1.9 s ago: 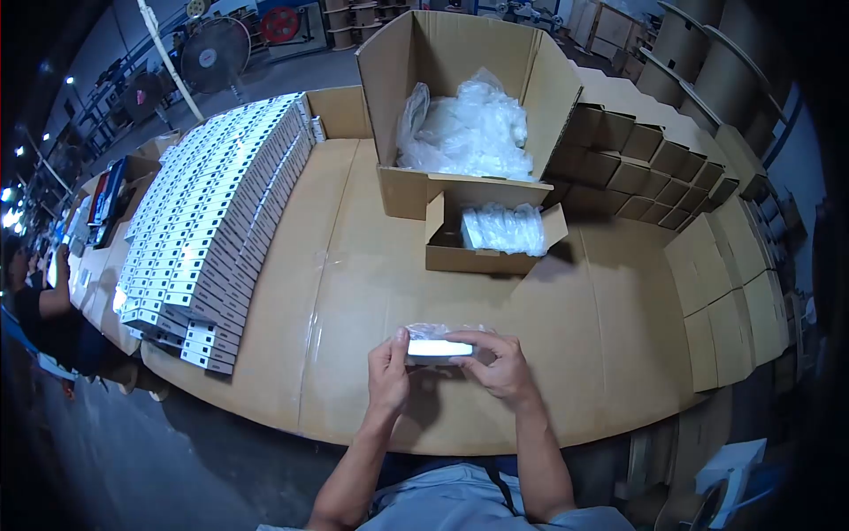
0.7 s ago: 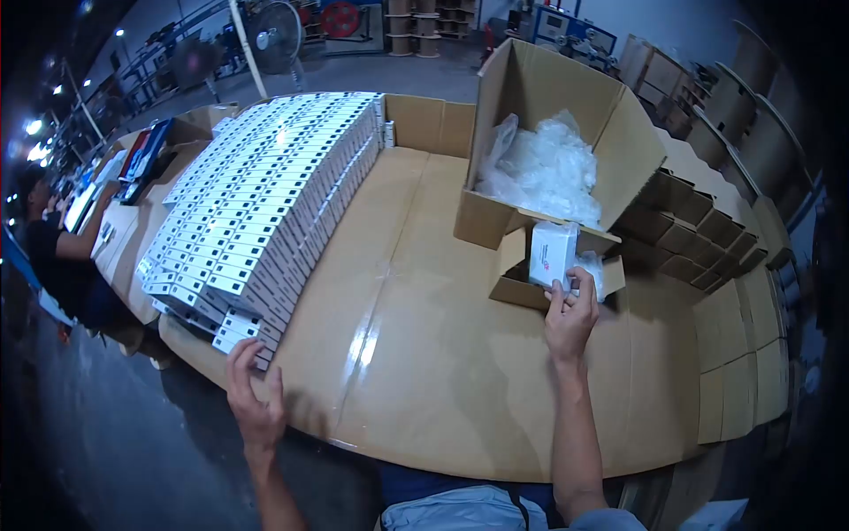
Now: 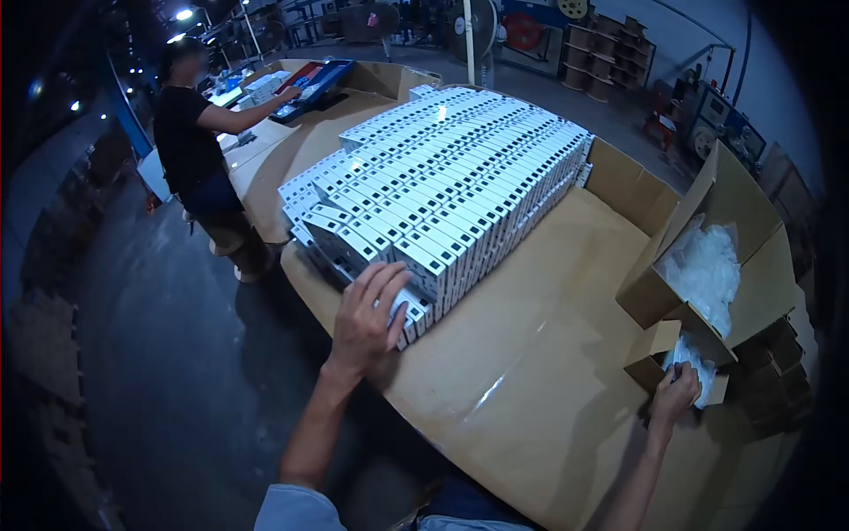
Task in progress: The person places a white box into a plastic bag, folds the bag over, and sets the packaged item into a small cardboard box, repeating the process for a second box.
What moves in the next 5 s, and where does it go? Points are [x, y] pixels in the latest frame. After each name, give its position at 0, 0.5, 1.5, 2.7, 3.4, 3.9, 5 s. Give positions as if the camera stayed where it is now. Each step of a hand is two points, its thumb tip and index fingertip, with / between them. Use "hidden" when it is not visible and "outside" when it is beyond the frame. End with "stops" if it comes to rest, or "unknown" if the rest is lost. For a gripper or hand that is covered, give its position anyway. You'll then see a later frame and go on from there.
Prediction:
white box with logo: [402, 305] [411, 280] [673, 420] [722, 365] [665, 456] stops
clear plastic bag: hidden hidden [702, 340] [714, 353] [663, 452] [639, 462] [650, 439]
left hand: [401, 304]/[407, 273] [407, 290]/[422, 267] [700, 350]/[705, 336] [724, 360]/[721, 333] [658, 455]/[676, 441] [649, 470]/[649, 445] [646, 461]/[645, 436]
right hand: [673, 369]/[676, 371] [660, 375]/[676, 373] [663, 437]/[663, 430] [710, 369]/[704, 375] [638, 474]/[642, 471] [638, 477]/[649, 471] [646, 465]/[645, 467]

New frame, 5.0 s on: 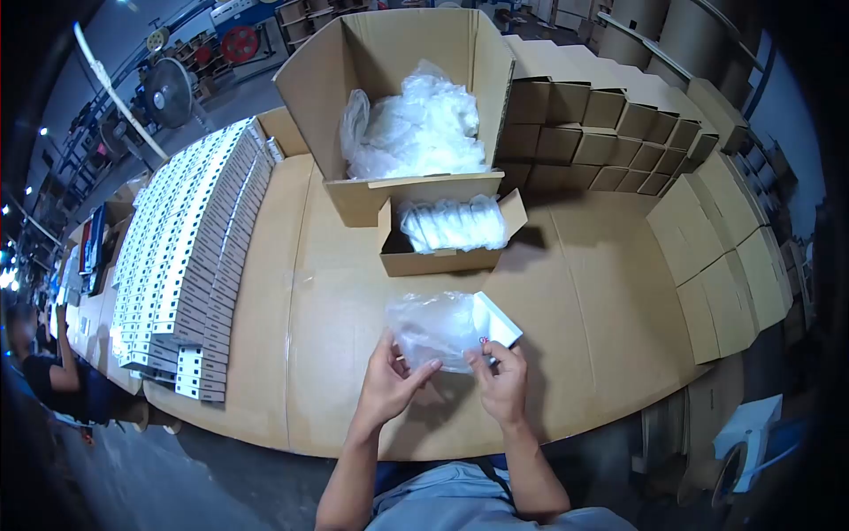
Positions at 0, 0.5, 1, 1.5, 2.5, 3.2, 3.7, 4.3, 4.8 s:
white box with logo: [494, 323] [474, 339] [444, 305] [430, 330] [391, 330] [400, 342] [401, 341] [402, 353] [407, 361]
clear plastic bag: [434, 331] [421, 349] [425, 375] [419, 377] [415, 370] [409, 376] [406, 369] [403, 354] [408, 358]
left hand: [435, 359]/[420, 335] [433, 368]/[406, 328] [436, 394]/[404, 354] [428, 391]/[394, 351] [428, 384]/[397, 342] [361, 345]/[384, 328] [368, 340]/[374, 340] [353, 339]/[358, 338] [392, 360]/[396, 346]
right hand: [464, 354]/[473, 352] [456, 372]/[461, 364] [466, 317]/[503, 289] [457, 321]/[481, 298] [403, 303]/[412, 290] [446, 357]/[445, 339] [441, 356]/[440, 347] [442, 359]/[447, 343] [427, 367]/[424, 352]

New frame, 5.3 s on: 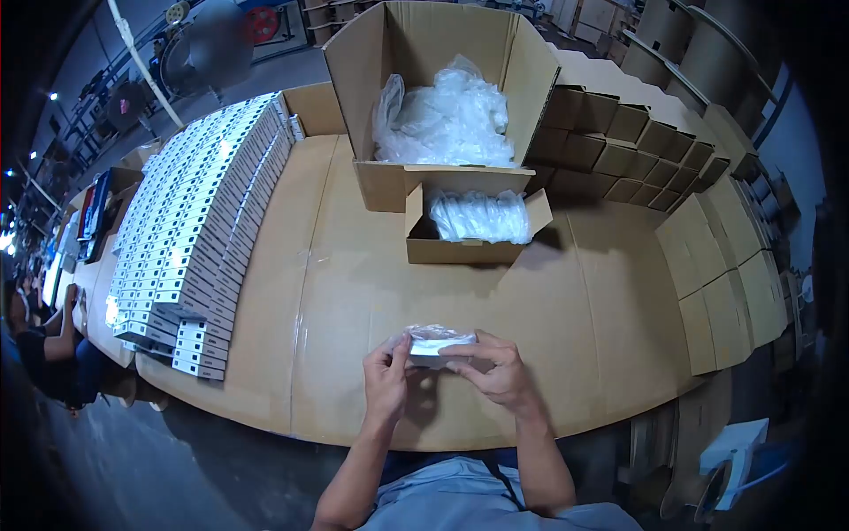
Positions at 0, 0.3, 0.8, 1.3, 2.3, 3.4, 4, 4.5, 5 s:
white box with logo: [439, 349] [437, 354] [473, 255] [418, 204] [435, 216] [428, 219] stops
clear plastic bag: [436, 341] [433, 348] [471, 246] [417, 194] [430, 211] hidden hidden hidden hidden
white box with logo: hidden hidden hidden hidden [165, 331] [332, 307] [519, 259] [502, 102] [483, 96]
left hand: [403, 335]/[421, 332] [398, 335]/[417, 328] [417, 258]/[419, 236] [405, 255]/[397, 231] [182, 332]/[161, 308] [321, 344]/[316, 337] [481, 143]/[491, 128] [425, 115]/[422, 108] [405, 106]/[398, 104]
right hand: [452, 368]/[445, 350] [451, 366]/[448, 340] [499, 274]/[511, 272] [430, 225]/[438, 209] [438, 226]/[446, 219] [355, 350]/[347, 310] [517, 285]/[508, 278] [471, 142]/[489, 112] [470, 117]/[477, 115]

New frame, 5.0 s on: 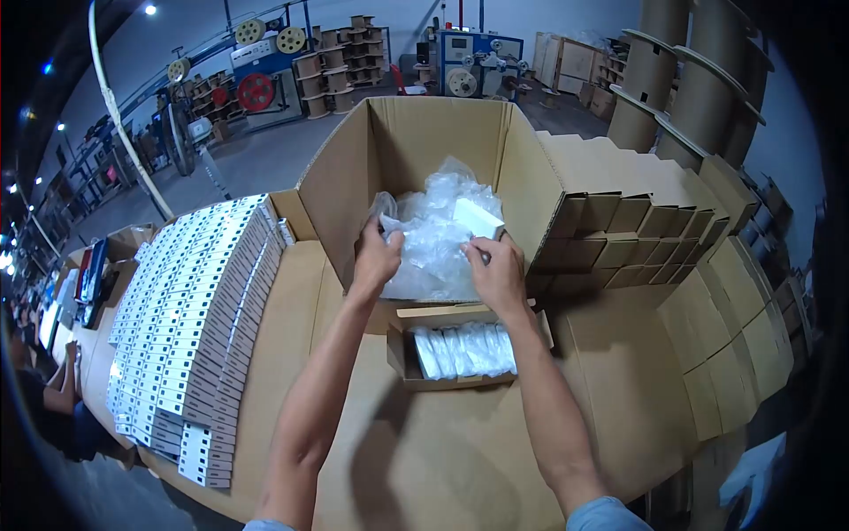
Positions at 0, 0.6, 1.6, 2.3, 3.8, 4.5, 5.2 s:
white box with logo: [478, 220] [474, 234] [470, 339] [467, 455] [493, 466] [518, 447] [463, 467]
clear plastic bag: [427, 252] [447, 251] [442, 372] [423, 472] [444, 477] [441, 493] [441, 496]
left hand: [395, 230]/[387, 225] [436, 240]/[437, 222] [422, 335]/[415, 350] [372, 482]/[384, 491] [408, 503]/[399, 447] [458, 508]/[434, 481] [461, 508]/[427, 472]
right hand: [465, 247]/[471, 242] [471, 247]/[467, 259] [446, 373]/[464, 352] [442, 486]/[451, 478] [481, 487]/[480, 488] [527, 464]/[531, 441] [485, 477]/[510, 454]

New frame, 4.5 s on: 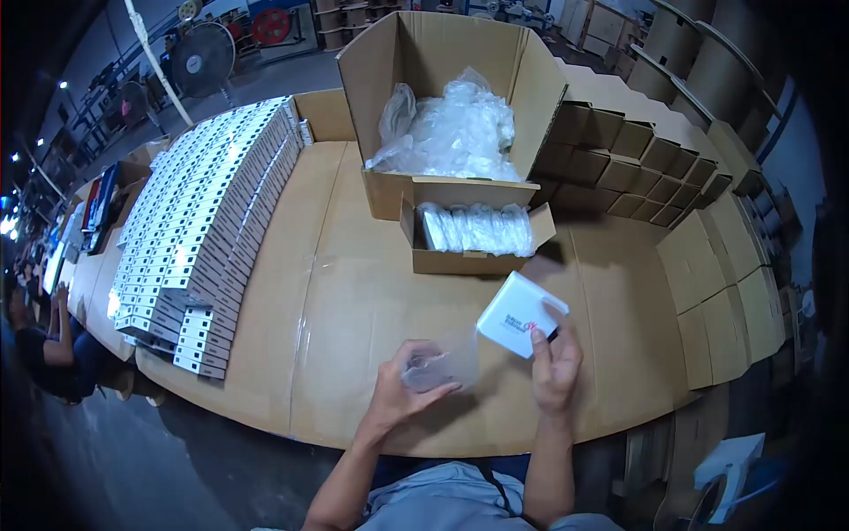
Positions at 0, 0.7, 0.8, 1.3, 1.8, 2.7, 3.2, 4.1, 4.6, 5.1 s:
white box with logo: [521, 315] [468, 319] [466, 327] [474, 329] [457, 326] [434, 335] [432, 339] [436, 358] stops
clear plastic bag: [440, 365] [441, 368] [442, 368] [437, 367] [431, 361] [429, 365] [429, 364] [434, 357] [437, 349] [429, 352]
left hand: [457, 385]/[435, 350] [460, 384]/[429, 340] [462, 382]/[429, 338] [458, 384]/[424, 343] [452, 380]/[418, 336] [401, 337]/[399, 323] [392, 334]/[394, 332] [427, 358]/[430, 340] [405, 339]/[419, 345] [415, 352]/[412, 326]
right hand: [529, 335]/[534, 310] [490, 332]/[515, 309] [489, 333]/[512, 311] [488, 322]/[501, 301] [460, 307]/[466, 293] [456, 346]/[473, 310] [466, 347]/[469, 339] [449, 361]/[449, 347] [469, 358]/[465, 345] [455, 372]/[455, 349]

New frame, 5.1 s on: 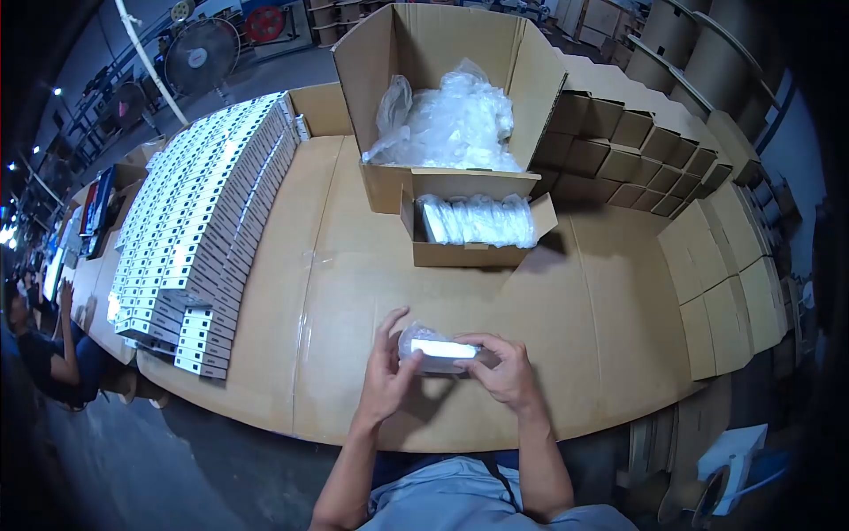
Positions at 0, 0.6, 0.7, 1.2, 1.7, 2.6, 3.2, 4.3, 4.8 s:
white box with logo: [443, 353] [442, 356] [436, 352] [433, 214] [432, 206] [443, 220] [425, 217] stops
clear plastic bag: [432, 346] [437, 357] [432, 352] [426, 204] [420, 201] [432, 216] hidden hidden hidden
white box with logo: hidden hidden hidden hidden hidden [172, 307] [399, 287] [496, 220] [496, 308]
clear plastic bag: hidden hidden hidden hidden hidden hidden hidden [463, 255] [442, 325]
left hand: [418, 347]/[414, 320] [432, 364]/[431, 337] [424, 364]/[424, 335] [260, 380]/[241, 356] [180, 358]/[165, 339] [169, 315]/[166, 298] [386, 331]/[380, 306] [442, 234]/[445, 239] [411, 335]/[416, 319]
right hand: [459, 365]/[458, 343] [464, 364]/[461, 346] [462, 359]/[458, 344] [442, 230]/[450, 215] [418, 222]/[427, 214] [410, 261]/[417, 232] [403, 306]/[392, 284] [482, 254]/[475, 245] [495, 322]/[471, 324]

